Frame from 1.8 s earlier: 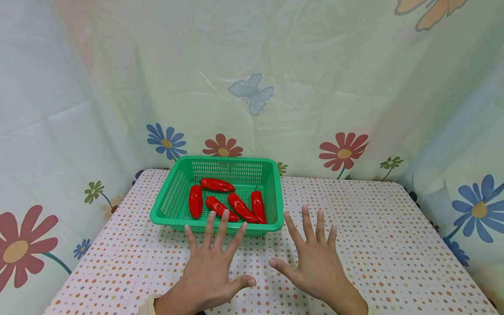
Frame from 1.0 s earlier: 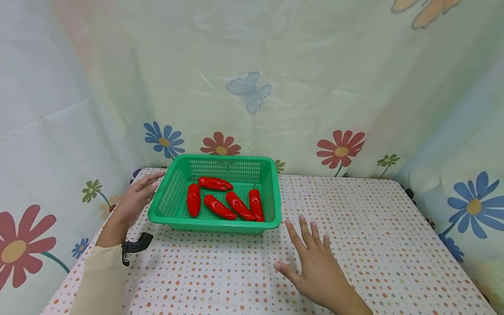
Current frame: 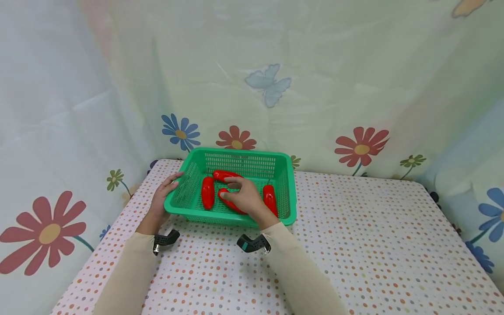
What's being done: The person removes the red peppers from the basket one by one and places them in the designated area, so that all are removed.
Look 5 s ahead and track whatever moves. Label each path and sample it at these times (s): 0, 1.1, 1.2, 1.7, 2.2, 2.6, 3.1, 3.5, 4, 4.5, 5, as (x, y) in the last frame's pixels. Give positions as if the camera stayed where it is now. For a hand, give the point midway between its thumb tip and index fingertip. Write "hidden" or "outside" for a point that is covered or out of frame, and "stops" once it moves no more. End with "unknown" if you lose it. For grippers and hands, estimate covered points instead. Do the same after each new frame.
red chili pepper: (231, 201) (231, 201) (231, 201) (228, 199) (232, 198) (231, 189) (240, 181) (251, 176) (271, 171) (285, 169) (298, 167)
right hand: (234, 187) (231, 195) (231, 198) (235, 205) (239, 207) (238, 197) (246, 189) (257, 183) (277, 175) (292, 172) (305, 169)

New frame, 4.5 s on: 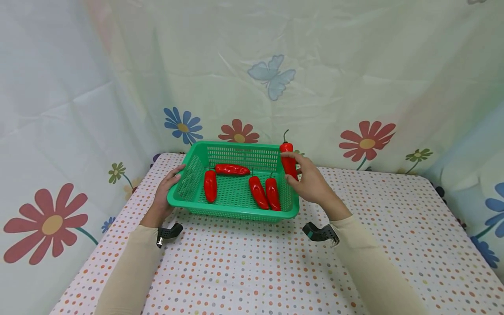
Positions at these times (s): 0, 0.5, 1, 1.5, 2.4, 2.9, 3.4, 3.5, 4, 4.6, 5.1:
red chili pepper: (289, 162) (302, 159) (308, 165) (311, 178) (309, 181) stops
red chili pepper: (258, 192) (258, 192) (258, 192) (258, 192) (258, 192) (258, 192) (258, 192) (253, 194) (251, 194) stops
right hand: (295, 165) (309, 162) (315, 167) (317, 178) (318, 177) (298, 163) (266, 186) (264, 188) (262, 199) (268, 201) (265, 194)

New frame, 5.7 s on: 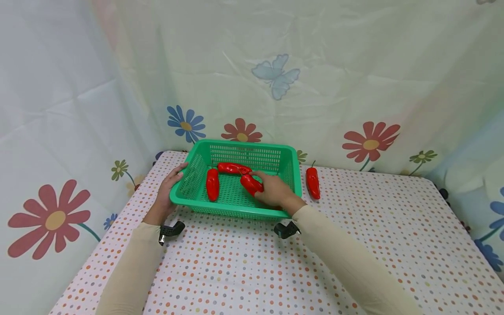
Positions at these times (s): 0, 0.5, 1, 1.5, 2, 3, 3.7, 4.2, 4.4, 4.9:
red chili pepper: (253, 186) (262, 168) (314, 158) (340, 175) (340, 184) hidden (344, 186) stops
red chili pepper: (275, 191) (275, 191) (275, 191) (275, 191) (275, 191) (275, 191) (275, 191) (276, 185) (276, 183) (266, 186)
right hand: (264, 184) (275, 165) (328, 156) (355, 171) (356, 181) (331, 170) (280, 176) (275, 181) (273, 188) (267, 194)

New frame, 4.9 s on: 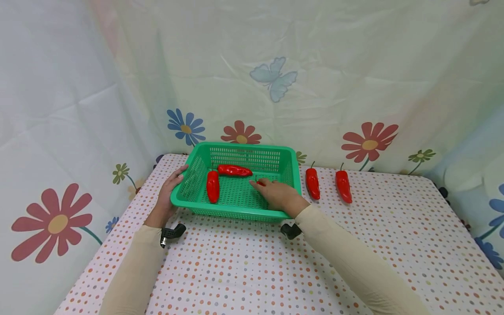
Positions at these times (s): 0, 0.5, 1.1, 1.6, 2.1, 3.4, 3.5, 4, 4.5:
red chili pepper: (263, 187) (256, 195) (253, 195) (254, 179) (266, 164) (368, 166) (371, 169) (372, 181) (369, 186)
right hand: (267, 195) (265, 197) (264, 195) (265, 180) (277, 164) (383, 166) (386, 170) (387, 183) (384, 188)

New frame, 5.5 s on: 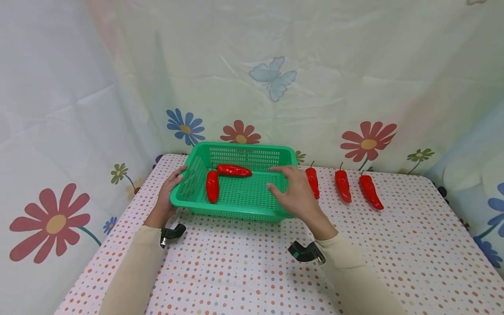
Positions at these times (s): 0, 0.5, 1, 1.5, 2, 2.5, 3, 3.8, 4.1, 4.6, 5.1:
red chili pepper: (212, 186) (212, 186) (212, 181) (218, 181) (233, 184) (238, 193) (237, 193) (241, 170) (256, 169) (295, 167) (347, 173)
right hand: (279, 176) (224, 173) (217, 187) (229, 197) (255, 199) (252, 190) (252, 193) (253, 170) (269, 167) (309, 165) (363, 173)

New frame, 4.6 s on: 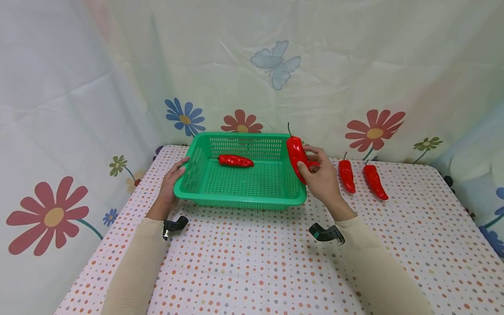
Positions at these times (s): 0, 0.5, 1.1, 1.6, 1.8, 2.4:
red chili pepper: (298, 158) (353, 164) (402, 179) (399, 179) stops
right hand: (312, 155) (368, 163) (420, 178) (418, 178) (407, 162) (306, 121)

